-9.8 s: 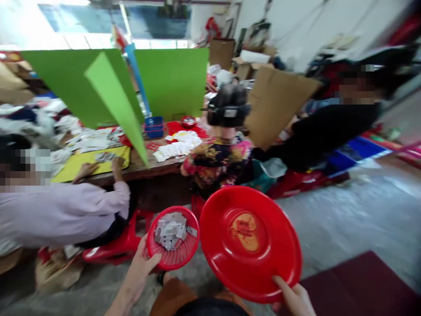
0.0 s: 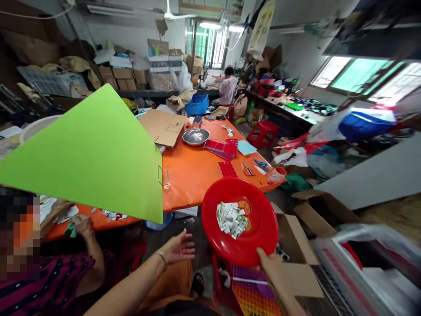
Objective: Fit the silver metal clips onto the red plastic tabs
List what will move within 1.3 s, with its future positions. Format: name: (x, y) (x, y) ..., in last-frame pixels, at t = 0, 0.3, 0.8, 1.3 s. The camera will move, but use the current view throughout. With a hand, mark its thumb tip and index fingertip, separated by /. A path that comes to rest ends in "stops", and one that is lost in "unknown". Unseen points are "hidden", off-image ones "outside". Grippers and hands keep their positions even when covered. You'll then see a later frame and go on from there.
red plastic basin: (239, 221) (219, 176) (207, 163) (217, 156)
pile of silver metal clips: (232, 219) (215, 176) (202, 175) (202, 181)
left hand: (187, 229)/(192, 237) (187, 188)/(191, 192) (191, 175)/(200, 179) (194, 177)/(196, 180)
right hand: (254, 236)/(253, 249) (235, 188)/(235, 194) (227, 171)/(225, 162) (238, 159)/(236, 152)

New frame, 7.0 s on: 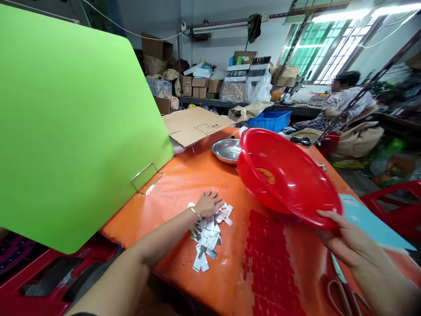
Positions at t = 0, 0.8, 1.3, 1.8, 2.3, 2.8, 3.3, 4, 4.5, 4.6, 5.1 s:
red plastic basin: (286, 178) (200, 170) stops
small red plastic tab: hidden hidden hidden hidden hidden hidden hidden (290, 280) (250, 275) (248, 273) (229, 267)
left hand: (224, 202)/(223, 202) (202, 257)/(202, 222) (207, 228)/(203, 213) (241, 315)/(248, 292) (242, 292)/(245, 279) (249, 297)/(256, 273) (254, 298)/(262, 279) (252, 295)/(257, 270) (202, 224)/(200, 223) (202, 221)/(202, 216) (218, 257)/(216, 256)
right hand: (304, 210)/(313, 202) (245, 219)/(242, 216) (218, 219)/(218, 209) (279, 305)/(273, 282) (267, 276)/(262, 274) (274, 280)/(270, 281) (271, 279)/(266, 278) (287, 282)/(292, 282) (248, 274)/(255, 276) (245, 273)/(254, 274) (229, 265)/(236, 267)

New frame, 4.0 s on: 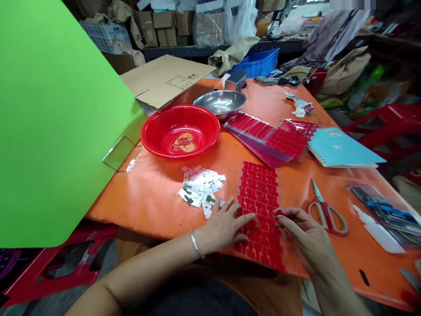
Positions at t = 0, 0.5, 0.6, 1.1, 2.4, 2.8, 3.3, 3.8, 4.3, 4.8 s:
single silver metal clip: hidden hidden hidden (214, 218) (215, 220) (217, 220) (216, 217) (219, 215) (221, 214) (225, 217)
small red plastic tab: (278, 213) (242, 219) (241, 217) (222, 218) (219, 220) (219, 220) (217, 219) (222, 214) (224, 213) (227, 215)
left hand: (245, 233)/(249, 213) (192, 187)/(190, 186) (191, 185)/(191, 180) (210, 212)/(210, 211) (222, 225)/(225, 213) (222, 227)/(224, 214) (219, 221)/(223, 212) (223, 220)/(226, 212) (225, 221)/(227, 212) (228, 224)/(230, 214)
right hand: (276, 216)/(280, 214) (240, 219)/(247, 218) (238, 218)/(246, 217) (221, 216)/(229, 216) (220, 219)/(224, 219) (220, 219)/(224, 219) (219, 221)/(222, 221) (226, 214)/(227, 217) (227, 214)/(229, 216) (228, 215)/(233, 211)

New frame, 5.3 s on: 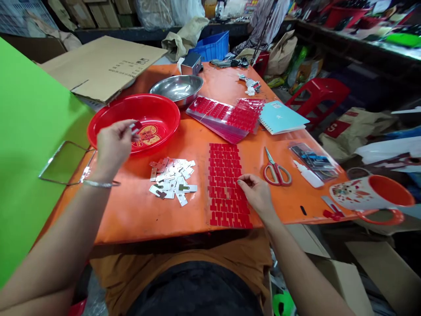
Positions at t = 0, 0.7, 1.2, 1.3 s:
single silver metal clip: (135, 131) (151, 139) stops
left hand: (132, 129)/(137, 122) (213, 202)/(215, 191) stops
right hand: (238, 180)/(237, 181) (221, 187)/(220, 190) (223, 185)/(223, 189) (229, 183)/(228, 185)

